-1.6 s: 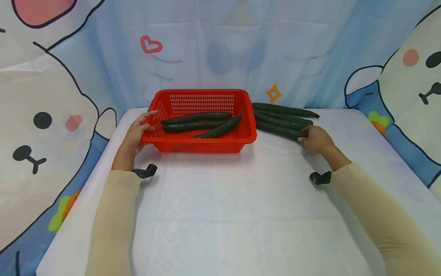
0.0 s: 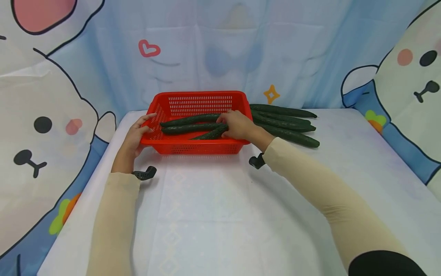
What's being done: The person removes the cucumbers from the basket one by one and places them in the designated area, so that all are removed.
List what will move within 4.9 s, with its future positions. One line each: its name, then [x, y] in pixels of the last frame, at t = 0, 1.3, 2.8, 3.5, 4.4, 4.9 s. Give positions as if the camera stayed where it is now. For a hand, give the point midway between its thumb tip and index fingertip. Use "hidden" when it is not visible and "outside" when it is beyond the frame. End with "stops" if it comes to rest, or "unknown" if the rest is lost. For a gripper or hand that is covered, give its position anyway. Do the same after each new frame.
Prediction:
dark green cucumber: [214, 133] [215, 136] [195, 130] [215, 119] [289, 130] [278, 140]
right hand: [232, 130] [229, 137] [222, 126] [248, 119] [323, 137] [303, 142]

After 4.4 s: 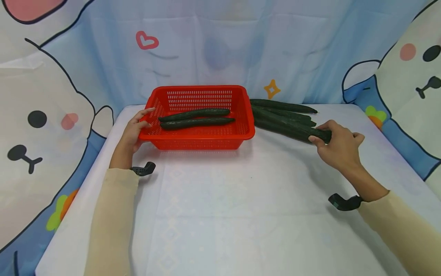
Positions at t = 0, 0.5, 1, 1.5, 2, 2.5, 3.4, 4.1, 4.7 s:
dark green cucumber: [291, 126] [279, 137] [278, 135] [279, 137] [294, 140] stops
long dark green cucumber: [197, 123] [197, 123] [197, 123] [197, 123] [197, 123] [197, 123] [197, 123] [205, 132] [215, 133]
right hand: [324, 134] [304, 138] [300, 138] [300, 139] [293, 133] [245, 125] [226, 128] [229, 134] [230, 136]

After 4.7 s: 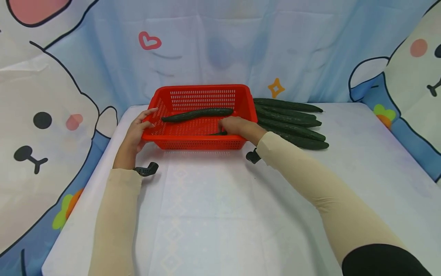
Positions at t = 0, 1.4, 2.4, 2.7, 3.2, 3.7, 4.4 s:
long dark green cucumber: [215, 134] [200, 114] [275, 141] [290, 143] [290, 142] [290, 148] [291, 149]
right hand: [234, 136] [235, 111] [315, 141] [328, 145] [326, 147] [323, 150] [321, 151]

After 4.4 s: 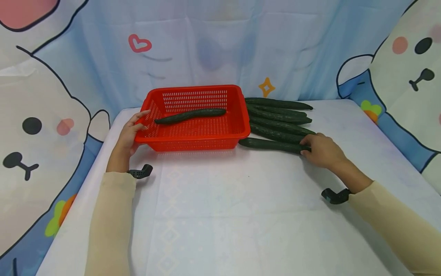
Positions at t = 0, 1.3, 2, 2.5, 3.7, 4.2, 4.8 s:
right hand: [311, 147] [220, 120] [208, 121] [221, 117] [221, 118] [225, 124] [224, 123]

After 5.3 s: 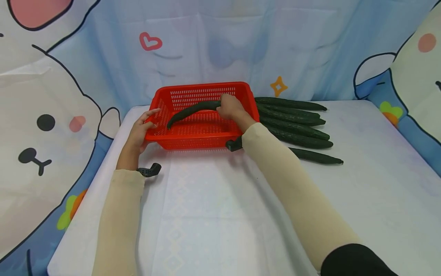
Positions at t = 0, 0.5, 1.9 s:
curved dark green cucumber: [200, 106] [202, 100] [281, 133]
right hand: [230, 108] [232, 103] [320, 147]

